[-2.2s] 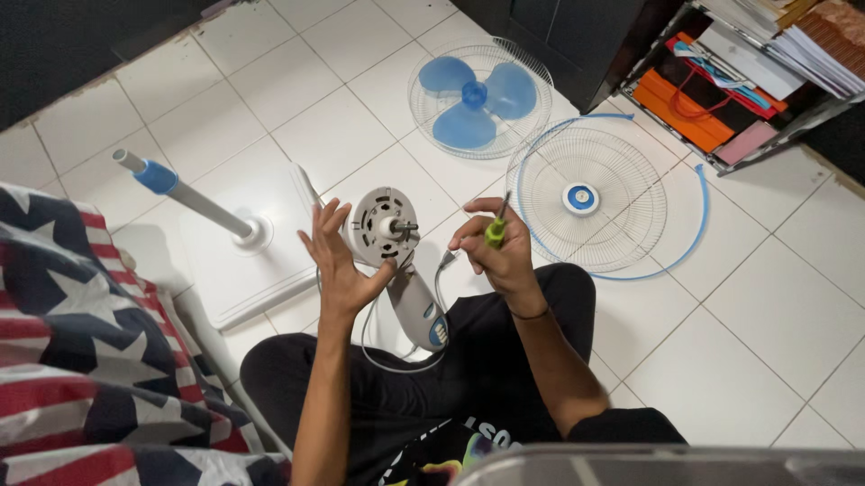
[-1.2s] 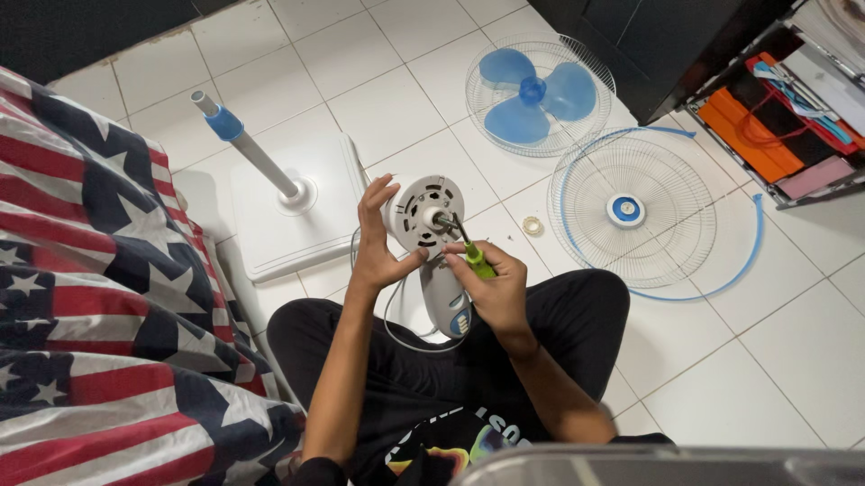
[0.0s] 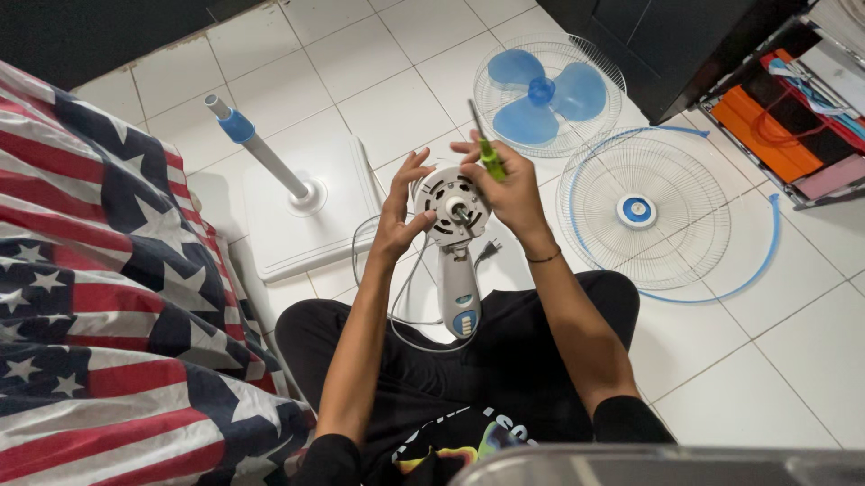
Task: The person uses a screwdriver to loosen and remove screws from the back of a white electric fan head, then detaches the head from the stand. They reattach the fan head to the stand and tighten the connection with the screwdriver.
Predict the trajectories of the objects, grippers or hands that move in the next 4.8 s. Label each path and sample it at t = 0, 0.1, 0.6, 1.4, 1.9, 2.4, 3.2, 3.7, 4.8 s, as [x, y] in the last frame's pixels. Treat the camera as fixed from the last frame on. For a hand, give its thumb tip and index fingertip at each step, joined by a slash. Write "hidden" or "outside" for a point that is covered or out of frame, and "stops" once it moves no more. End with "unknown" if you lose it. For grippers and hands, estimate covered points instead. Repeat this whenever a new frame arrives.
green-handled screwdriver: [487, 150] [471, 152] [534, 231] [460, 235] [451, 232] [447, 229] [467, 240] [488, 248] [476, 237]
white fan motor head with cord: [454, 236] [455, 237] [455, 235] [449, 225] [448, 221] [447, 220] [448, 229] stops
left hand: [433, 217]/[431, 171] [438, 218]/[435, 172] [445, 227]/[431, 171] [441, 239]/[411, 180] [447, 241]/[409, 180] [443, 241]/[401, 180] [437, 224]/[402, 176] stops
right hand: [463, 166]/[464, 166] [449, 175]/[451, 170] [506, 234]/[510, 228] [444, 232]/[453, 224] [445, 235]/[451, 218] [441, 231]/[449, 214] [450, 238]/[446, 219] [493, 269]/[504, 253] [494, 258]/[484, 230]

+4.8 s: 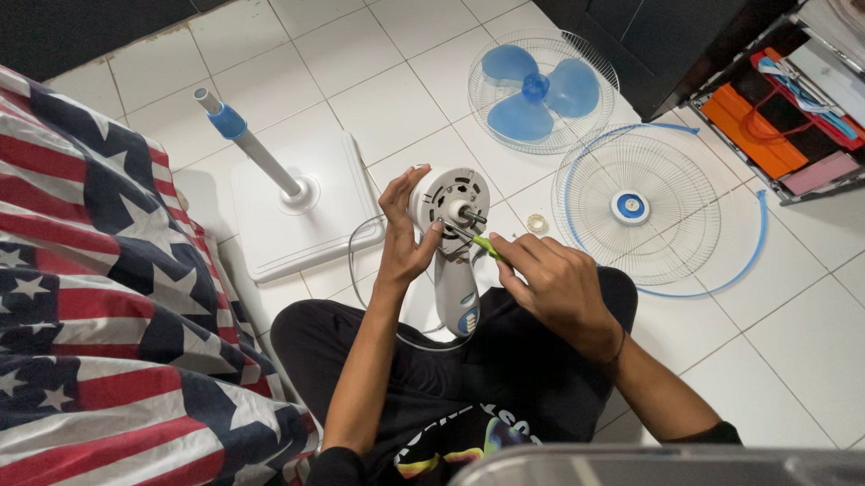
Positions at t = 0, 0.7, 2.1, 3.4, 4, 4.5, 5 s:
green-handled screwdriver: [482, 243] [481, 236] [491, 225] [482, 224] [498, 221] [479, 226] [488, 226]
left hand: [438, 225]/[404, 175] [476, 257]/[432, 173] [486, 251]/[440, 172] [472, 243]/[427, 174] [473, 238]/[432, 168] [464, 235]/[426, 169] [464, 234]/[426, 169]
right hand: [501, 265]/[491, 236] [503, 264]/[490, 231] [507, 234]/[512, 203] [519, 242]/[510, 216] [510, 237]/[520, 210] [507, 242]/[510, 225] [514, 241]/[515, 217]

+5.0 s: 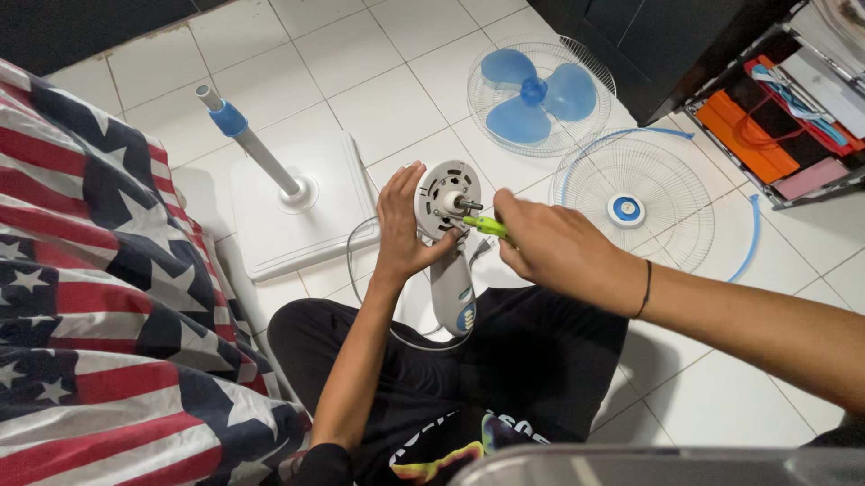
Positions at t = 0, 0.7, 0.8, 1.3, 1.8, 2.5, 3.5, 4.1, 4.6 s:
green-handled screwdriver: [482, 224] [485, 220] [484, 220] [487, 215] [487, 233] [486, 258] [475, 264] [478, 234] [472, 237]
left hand: [458, 233]/[422, 168] [460, 233]/[423, 168] [460, 233]/[424, 166] [459, 230]/[422, 166] [461, 250]/[426, 174] [406, 202]/[415, 173] [419, 171]/[448, 179] [444, 151]/[477, 172] [442, 158]/[467, 167]
right hand: [509, 239]/[509, 215] [501, 242]/[514, 213] [507, 243]/[513, 210] [500, 215]/[514, 229] [528, 258]/[519, 232] [517, 285]/[505, 261] [495, 291]/[501, 276] [491, 256]/[501, 229] [512, 256]/[494, 234]

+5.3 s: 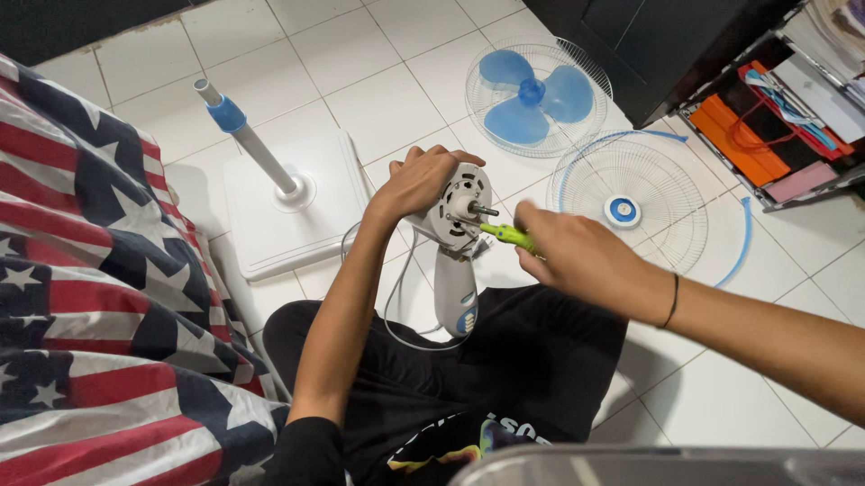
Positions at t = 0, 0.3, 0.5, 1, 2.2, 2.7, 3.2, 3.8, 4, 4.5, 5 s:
green-handled screwdriver: [497, 232] [489, 231] [498, 223] [489, 225] [488, 236] [493, 225] [492, 223] [487, 220] [488, 225] [487, 218] [491, 216]
left hand: [456, 180]/[477, 167] [458, 170]/[478, 164] [455, 169]/[473, 164] [451, 166]/[474, 160] [444, 164]/[476, 161] [442, 162]/[471, 158] [439, 160]/[468, 161] [449, 160]/[474, 160] stops
right hand: [520, 255]/[523, 230] [513, 251]/[520, 235] [512, 218]/[518, 238] [527, 242]/[519, 225] [522, 253]/[524, 243] [508, 245]/[520, 217] [505, 235]/[519, 228] [524, 230]/[512, 207] [506, 243]/[515, 223] [520, 234]/[519, 223] [503, 221]/[516, 225]

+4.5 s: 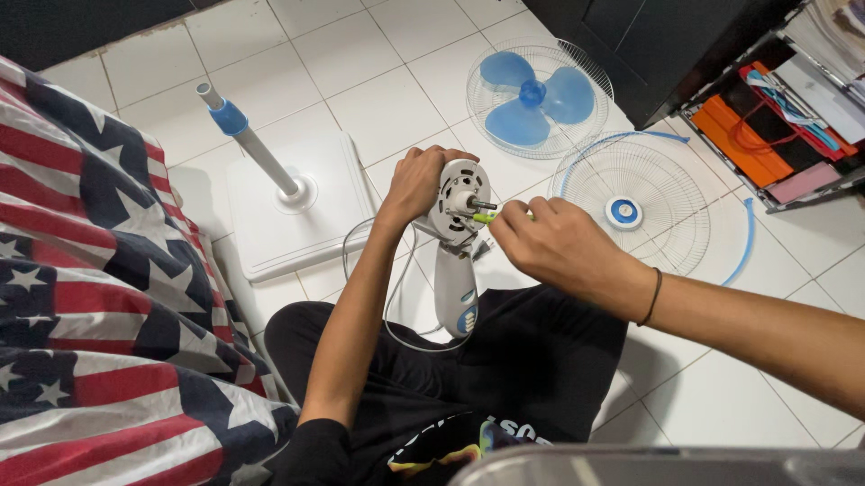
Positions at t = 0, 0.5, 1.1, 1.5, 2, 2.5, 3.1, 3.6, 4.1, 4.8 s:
right hand: [518, 234]/[516, 223] [501, 222]/[515, 226] [507, 235]/[514, 214] [514, 250]/[520, 219] [504, 239]/[520, 227] [510, 234]/[508, 219] [504, 236]/[514, 207] [508, 231]/[517, 223] [513, 225]/[507, 210] [506, 250]/[509, 221]

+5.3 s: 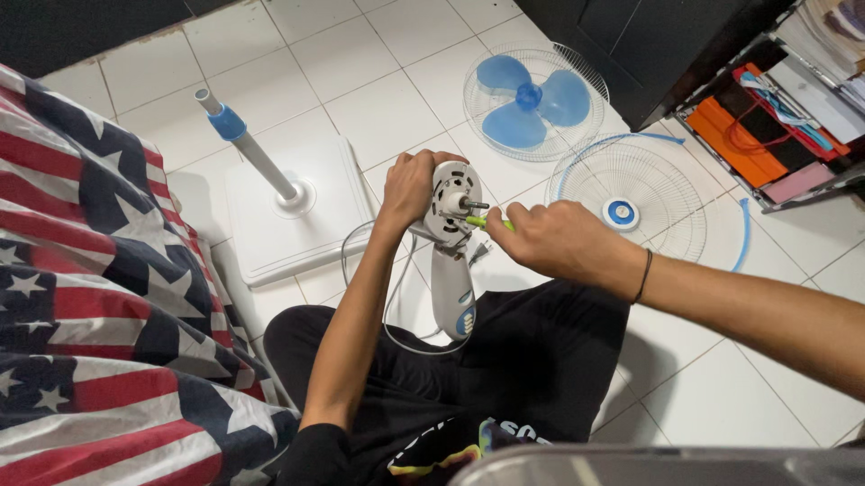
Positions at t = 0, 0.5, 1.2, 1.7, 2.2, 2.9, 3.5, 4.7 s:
left hand: [440, 162]/[446, 165] [434, 163]/[457, 163] [434, 162]/[459, 164] [430, 162]/[454, 165] [429, 161]/[457, 165] [431, 160]/[459, 163] [434, 164]/[458, 160] [443, 163]/[465, 159]
right hand: [506, 236]/[503, 215] [504, 239]/[507, 210] [494, 241]/[507, 221] [500, 238]/[508, 219] [495, 237]/[504, 216] [494, 233]/[506, 223] [502, 232]/[502, 219] [494, 220]/[510, 233]

